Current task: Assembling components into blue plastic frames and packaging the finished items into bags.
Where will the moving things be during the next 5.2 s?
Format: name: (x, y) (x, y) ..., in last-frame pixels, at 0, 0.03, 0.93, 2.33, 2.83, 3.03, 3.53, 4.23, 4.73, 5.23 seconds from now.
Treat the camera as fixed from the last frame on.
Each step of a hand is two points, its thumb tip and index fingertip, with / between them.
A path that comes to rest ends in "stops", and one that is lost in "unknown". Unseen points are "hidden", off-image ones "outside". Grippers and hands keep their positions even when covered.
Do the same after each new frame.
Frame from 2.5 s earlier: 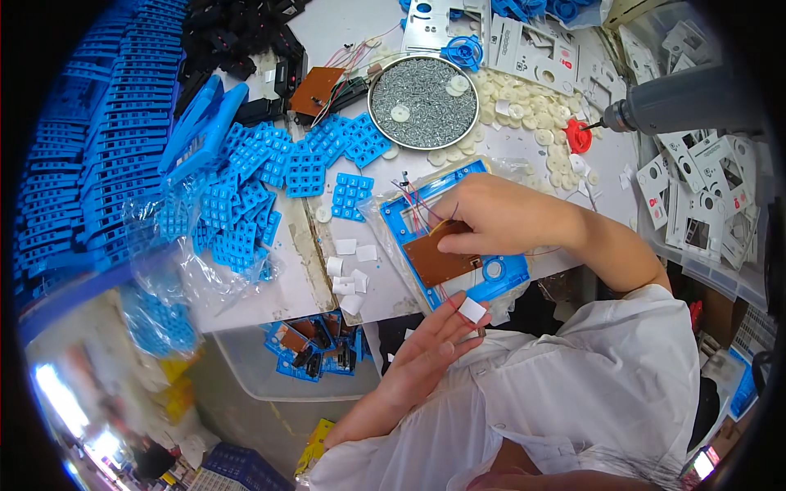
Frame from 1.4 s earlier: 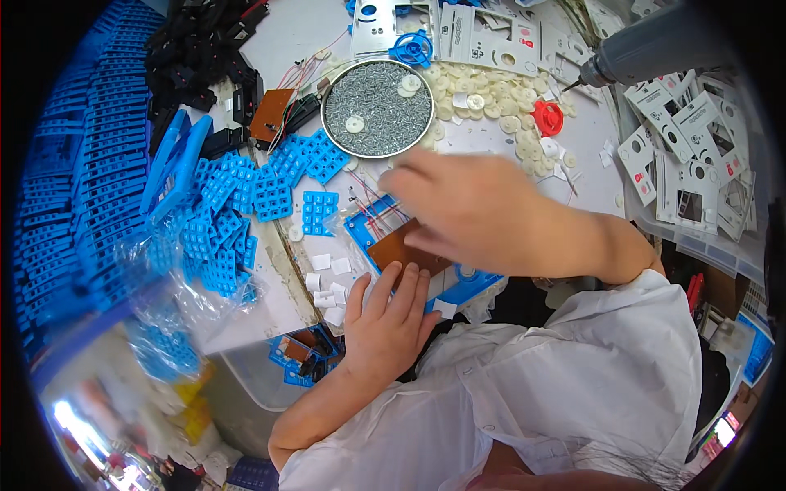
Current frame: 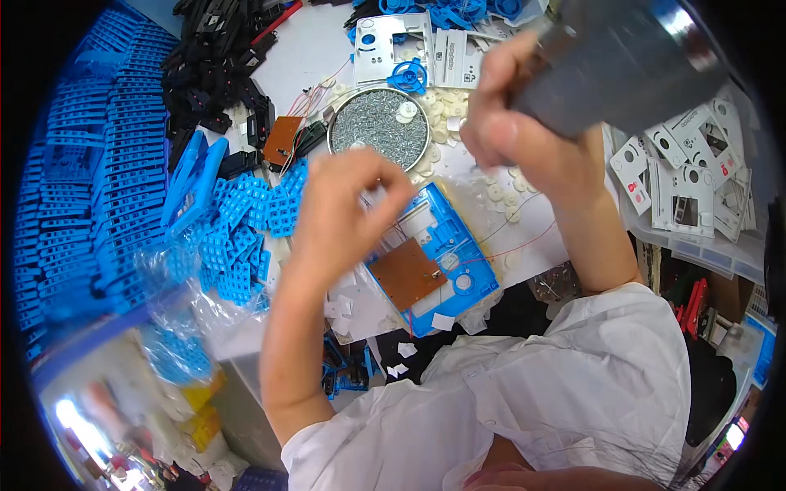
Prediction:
gray electric screwdriver: (602, 76) (613, 91) (637, 181) (609, 246) (548, 293) (556, 289) (571, 273) (568, 289) stops
left hand: (399, 184)/(393, 181) (411, 216)/(406, 211) (368, 142)/(365, 135) (407, 299)/(409, 293) (407, 295)/(410, 291) (413, 291)/(413, 289) (400, 296)/(397, 289) (409, 292)/(402, 285) (410, 291)/(403, 285) (405, 301)/(400, 298)
right hand: (476, 136)/(471, 73) (488, 147)/(484, 89) (528, 238)/(519, 176) (465, 308)/(466, 263) (422, 344)/(429, 313) (431, 342)/(433, 311) (458, 333)/(457, 291) (445, 337)/(445, 302) (446, 331)/(451, 300) (447, 328)/(455, 295)

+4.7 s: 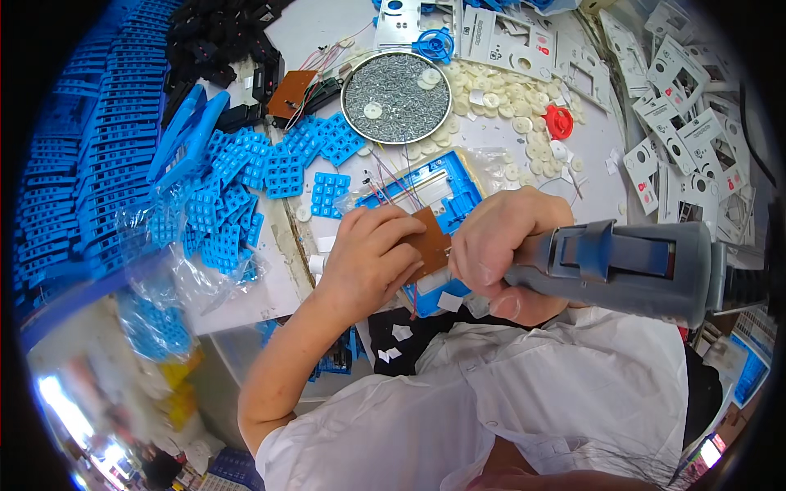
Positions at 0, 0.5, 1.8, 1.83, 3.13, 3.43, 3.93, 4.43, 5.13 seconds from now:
gray electric screwdriver: (602, 270) (608, 265) (622, 253) (622, 252) (655, 105) (634, 31) stops
left hand: (415, 267)/(409, 260) (409, 278)/(405, 275) (406, 281)/(404, 273) (405, 279)/(404, 272) (395, 265)/(394, 256) (386, 300)/(384, 298) (416, 329)/(417, 317) stops
right hand: (476, 308)/(486, 273) (478, 305)/(489, 267) (488, 292)/(499, 253) (487, 293)/(498, 253) (603, 149)/(571, 22) (556, 209)/(585, 157) (433, 245)/(422, 192) (437, 246)/(422, 197) (441, 246)/(428, 210)

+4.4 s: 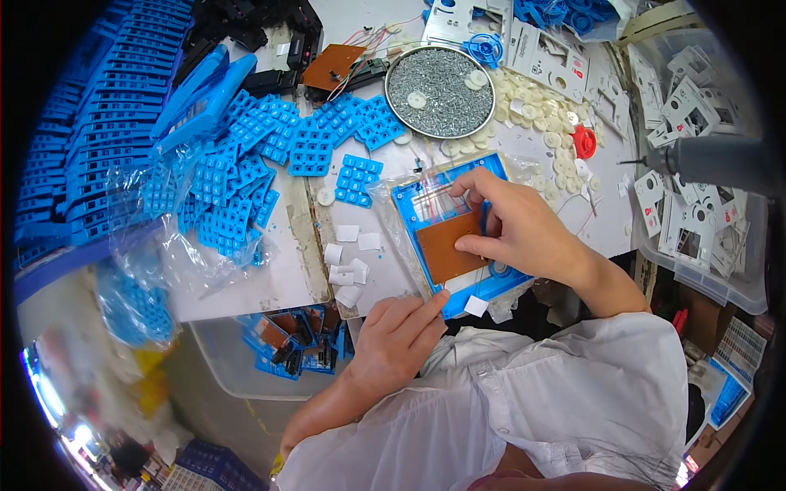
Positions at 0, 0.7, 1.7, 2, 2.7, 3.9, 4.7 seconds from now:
brown circuit board with wires: (452, 247) (455, 247) (468, 260) (484, 276) (491, 300) (468, 267) (453, 247)
left hand: (436, 334)/(437, 322) (438, 330)/(440, 324) (436, 337)/(440, 325) (432, 335)/(429, 326) (451, 319)/(449, 314) (401, 296)/(398, 297) (453, 367)/(450, 368)
right hand: (465, 247)/(457, 194) (470, 247)/(463, 209) (484, 257)/(488, 244) (498, 274)/(501, 262) (506, 290)/(500, 283) (478, 260)/(471, 252) (463, 244)/(459, 231)

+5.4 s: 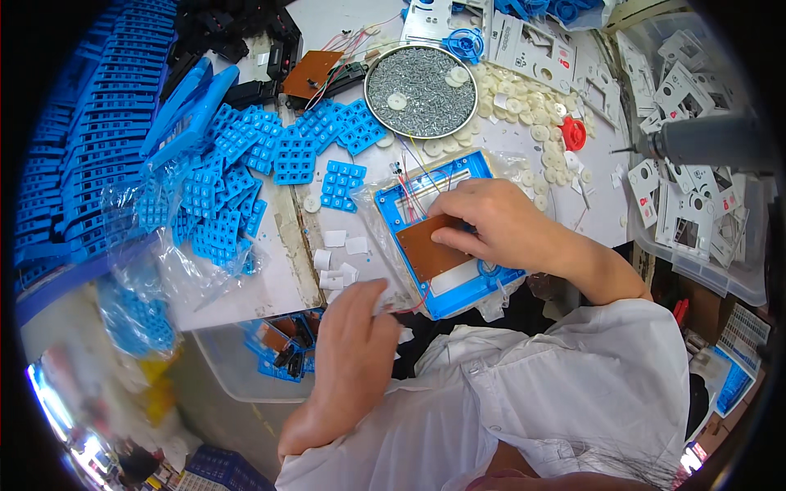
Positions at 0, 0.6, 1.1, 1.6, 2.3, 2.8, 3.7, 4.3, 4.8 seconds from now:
gray electric screwdriver: (710, 139) (710, 139) (710, 139) (633, 52) (577, 302) (571, 309) (602, 238) (614, 245) (631, 291)
left hand: (395, 334)/(392, 328) (417, 329)/(417, 324) (416, 322)/(416, 313) (419, 311)/(422, 304) (422, 308)/(425, 298) (432, 300)/(433, 292) (430, 274)/(427, 273) (434, 273)/(433, 266) (436, 278)/(427, 271)
right hand: (439, 240)/(437, 220) (493, 231)/(484, 210) (567, 190)/(584, 163) (613, 45)/outside (479, 329)/(481, 304) (471, 344)/(479, 323) (502, 268)/(498, 238) (509, 297)/(505, 264) (522, 360)/(508, 325)

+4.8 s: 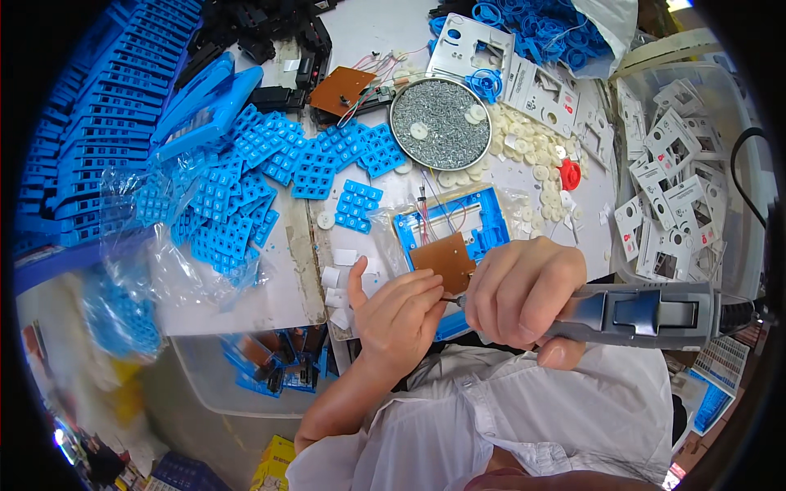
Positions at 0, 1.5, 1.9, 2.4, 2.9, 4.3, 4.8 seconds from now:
gray electric screwdriver: (620, 314) (688, 196) (677, 165) (653, 148) stops
left hand: (442, 300)/(436, 293) (468, 321)/(464, 315) (435, 314)/(444, 301) (448, 316)/(448, 309) (450, 307)/(448, 306) (438, 323)/(434, 308) (445, 311)/(443, 308)
right hand: (541, 367)/(530, 338) (620, 205)/(621, 152) (623, 189)/(661, 132) (488, 287)/(490, 271) (471, 279)/(481, 271) (459, 301)/(456, 293) (461, 303)/(453, 288)

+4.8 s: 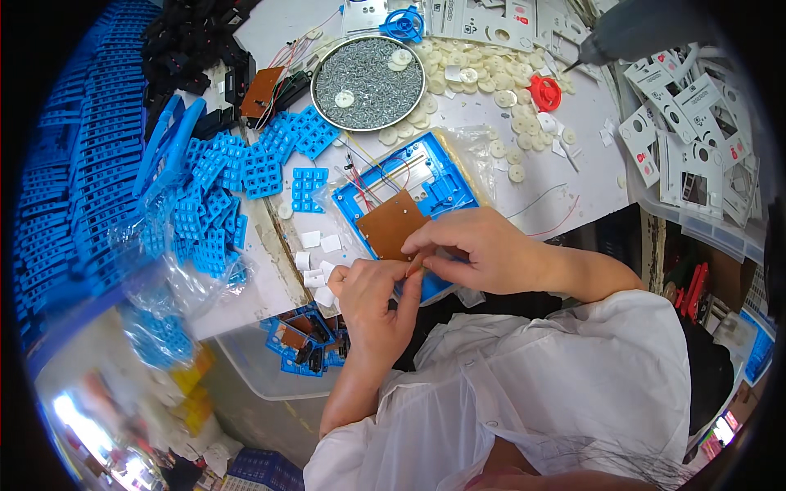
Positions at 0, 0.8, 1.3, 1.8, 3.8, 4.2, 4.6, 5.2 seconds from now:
left hand: (419, 275)/(412, 273) (412, 280)/(412, 274) (417, 272)/(418, 272) (436, 278)/(426, 272) (399, 286)/(409, 278) (408, 290)/(407, 291) (408, 280)/(404, 283) (414, 286)/(406, 275)
right hand: (428, 265)/(414, 250) (430, 255)/(417, 245) (438, 274)/(429, 262) (445, 266)/(440, 259) (458, 283)/(449, 270) (453, 289)/(443, 276) (445, 299)/(434, 273) (446, 297)/(427, 269)

